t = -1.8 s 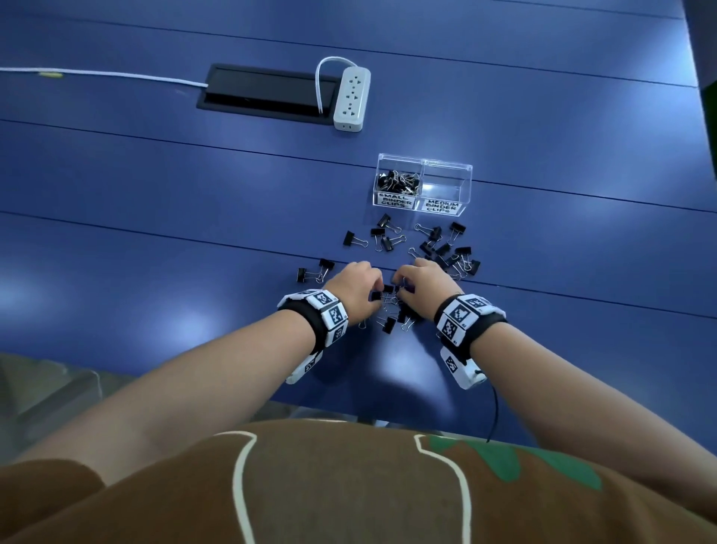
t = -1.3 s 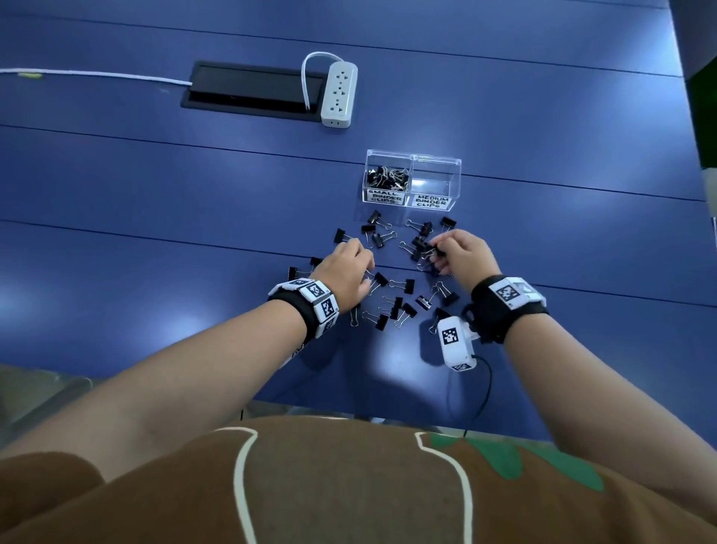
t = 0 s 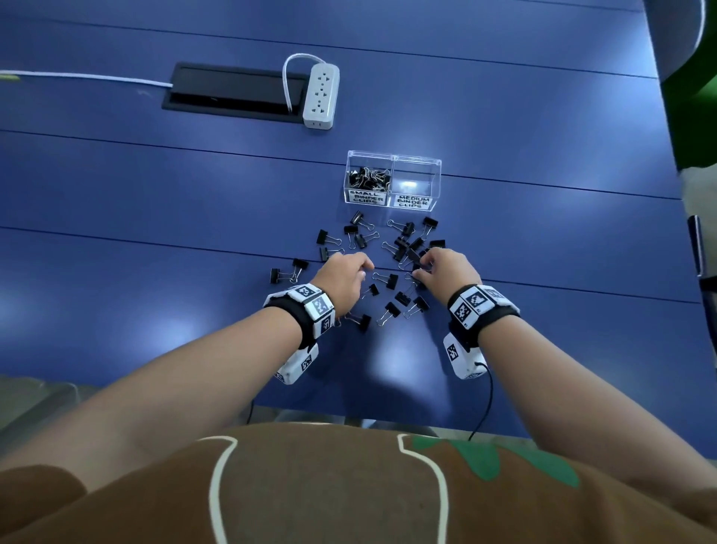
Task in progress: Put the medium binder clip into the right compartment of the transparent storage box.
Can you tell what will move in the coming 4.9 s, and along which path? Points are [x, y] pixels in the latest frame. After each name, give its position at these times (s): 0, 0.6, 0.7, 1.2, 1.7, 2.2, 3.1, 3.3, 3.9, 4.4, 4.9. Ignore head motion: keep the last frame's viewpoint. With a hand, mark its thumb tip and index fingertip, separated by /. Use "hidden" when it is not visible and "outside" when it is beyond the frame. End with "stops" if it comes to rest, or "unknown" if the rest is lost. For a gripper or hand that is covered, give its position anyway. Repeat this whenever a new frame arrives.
black medium binder clip: [278, 276] [278, 276] [278, 276] [278, 276] [278, 276] [278, 276] [292, 280] [296, 281] [295, 286] [307, 271] [351, 260]
black medium binder clip: [335, 311] [335, 311] [335, 311] [335, 311] [335, 311] [335, 311] [335, 311] [335, 311] [335, 311] [346, 287] [367, 254]
black small binder clip: [417, 267] [409, 240] [407, 214] [370, 165] hidden hidden hidden hidden hidden hidden hidden
left hand: [358, 271]/[368, 269] [378, 289]/[370, 280] [378, 290]/[369, 280] [367, 256]/[365, 257] [369, 164]/[370, 164] [411, 245]/[412, 234] [292, 274]/[285, 266] [294, 285]/[287, 271] [297, 295]/[291, 281] [305, 261]/[308, 262] [334, 258]/[354, 261]
right hand: [416, 268]/[423, 264] [409, 245]/[416, 242] [407, 219]/[411, 219] [373, 165]/[367, 161] [457, 238]/[445, 234] [434, 267]/[447, 254] [412, 259]/[405, 253] [384, 256]/[376, 251] [351, 284]/[345, 272] [342, 292]/[350, 286] [373, 249]/[376, 264]

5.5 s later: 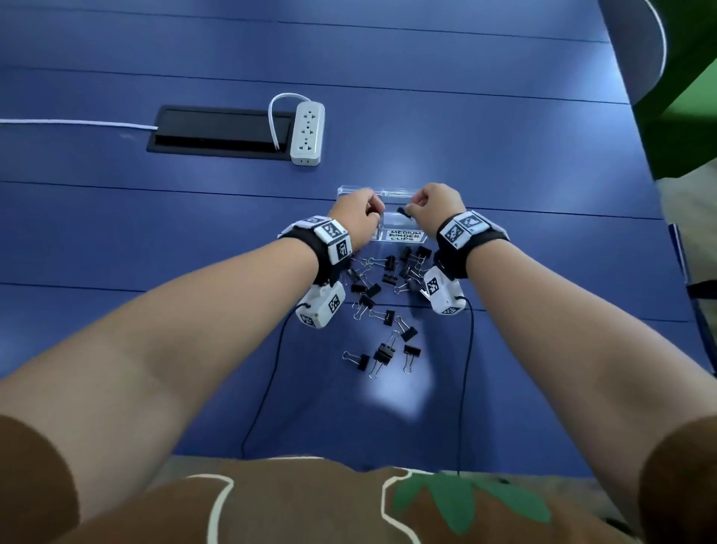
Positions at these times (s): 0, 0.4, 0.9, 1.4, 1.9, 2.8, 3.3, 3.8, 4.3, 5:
black medium binder clip: [361, 362] [361, 362] [361, 362] [363, 355] [369, 332] [379, 293] [407, 212] hidden hidden hidden
black medium binder clip: [383, 356] [383, 356] [383, 356] [383, 356] [386, 350] [391, 343] stops
black medium binder clip: [411, 353] [411, 353] [411, 353] [411, 353] [413, 353] [404, 220] hidden hidden hidden hidden
black medium binder clip: [408, 332] [408, 332] [405, 334] [414, 318] hidden hidden hidden hidden hidden hidden
left hand: [373, 212]/[380, 209] [393, 210]/[403, 200] [365, 348]/[370, 339] [365, 366]/[360, 351] [391, 364]/[370, 344] [375, 296]/[375, 294] [397, 211]/[405, 209] [412, 249]/[418, 239] [400, 300]/[402, 291] [392, 254]/[396, 250]
right hand: [411, 202]/[413, 205] [431, 206]/[421, 198] [407, 332]/[409, 321] [424, 327]/[408, 316] [419, 357]/[402, 339] [412, 218]/[411, 215] [443, 267]/[437, 256] [451, 281]/[448, 274] [425, 308]/[424, 295] [413, 205]/[409, 201]

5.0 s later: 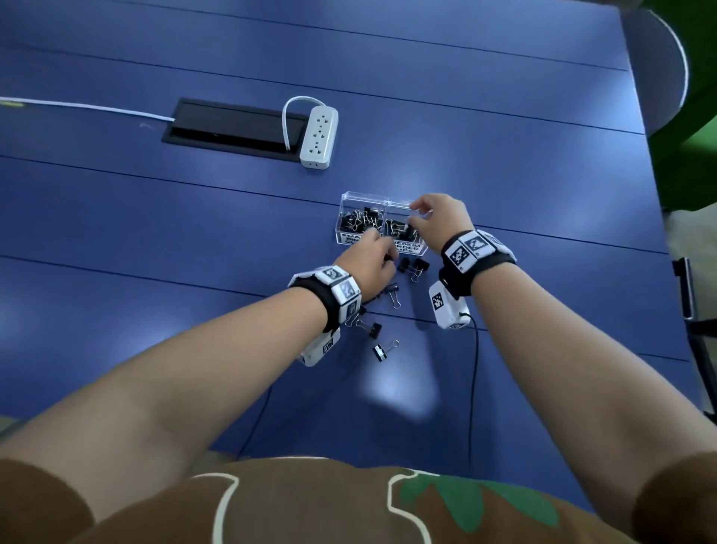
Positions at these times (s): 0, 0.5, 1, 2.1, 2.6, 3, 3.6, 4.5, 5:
black medium binder clip: [373, 330] [373, 330] [373, 330] [373, 330] [373, 330] [373, 330] [373, 330] [377, 326] [408, 225]
black medium binder clip: [420, 266] [428, 273] [428, 295] [434, 254] [421, 233] hidden hidden hidden hidden
left hand: [389, 264]/[393, 261] [406, 228]/[411, 223] [383, 299]/[393, 290] [375, 287]/[386, 277] [387, 268]/[392, 260] [417, 215]/[418, 206] [385, 277]/[385, 272] [308, 289]/[312, 264] [314, 286]/[314, 279]
right hand: [414, 218]/[411, 213] [437, 288]/[427, 273] [433, 293]/[430, 293] [422, 262]/[425, 258] [423, 240]/[418, 240] [380, 363]/[375, 346] [393, 324]/[384, 319] [375, 332]/[371, 328] [408, 229]/[403, 219]

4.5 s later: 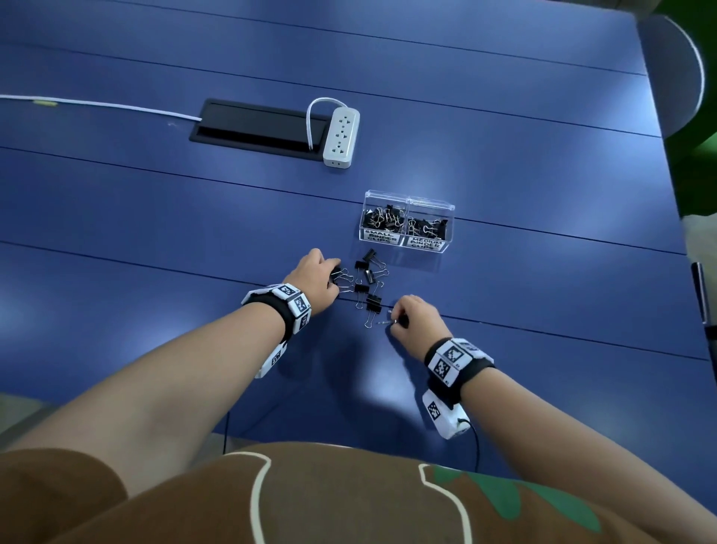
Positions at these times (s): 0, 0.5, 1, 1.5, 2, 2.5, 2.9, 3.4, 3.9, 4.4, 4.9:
black medium binder clip: [401, 320] [432, 222] hidden hidden hidden hidden hidden hidden hidden hidden hidden
black medium binder clip: [373, 305] [373, 305] [382, 305] [388, 309] [386, 310] [438, 268] [425, 229] hidden hidden hidden hidden
black medium binder clip: [337, 274] [340, 276] [347, 274] [359, 278] [396, 223] [427, 226] hidden hidden hidden hidden hidden
black medium binder clip: [361, 288] [361, 288] [361, 288] [361, 288] [361, 288] [361, 288] [361, 288] [386, 301] [445, 242] hidden hidden
black medium binder clip: hidden hidden hidden hidden hidden hidden hidden [363, 264] [371, 270] [378, 276] [395, 275]
black medium binder clip: hidden hidden hidden hidden hidden hidden [353, 300] [349, 299] [371, 263] [359, 273] [359, 280]
left hand: [332, 283]/[335, 260] [339, 280]/[339, 273] [347, 275]/[351, 270] [363, 285]/[358, 277] [404, 230]/[401, 221] [419, 226]/[427, 223] [362, 254]/[371, 252] [348, 305]/[349, 291] [365, 270]/[371, 256] [360, 284]/[357, 271] [358, 286]/[358, 275]
right hand: [398, 326]/[395, 321] [432, 225]/[427, 216] [380, 311]/[379, 303] [428, 244]/[424, 239] [402, 296]/[388, 291] [439, 278]/[440, 274] [421, 230]/[420, 226] [388, 303]/[387, 295] [435, 249]/[432, 251] [380, 279]/[378, 270] [393, 283]/[397, 271]

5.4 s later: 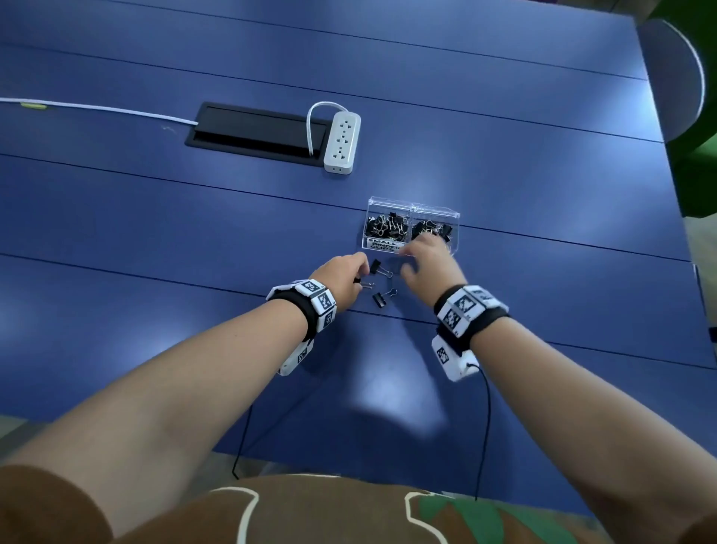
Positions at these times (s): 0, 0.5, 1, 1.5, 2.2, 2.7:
black medium binder clip: [376, 267] [379, 271] [376, 276] [433, 231] [438, 224] hidden
black medium binder clip: [381, 299] [403, 313] [479, 225] hidden hidden hidden
left hand: [358, 283]/[363, 274] [367, 277]/[375, 259] [364, 283]/[367, 271] [423, 237]/[425, 229] [422, 226]/[425, 223] [374, 196]/[367, 201]
right hand: [411, 261]/[403, 250] [396, 314]/[395, 310] [461, 224]/[454, 227] [446, 236]/[457, 237] [434, 231]/[435, 224] [459, 203]/[454, 233]

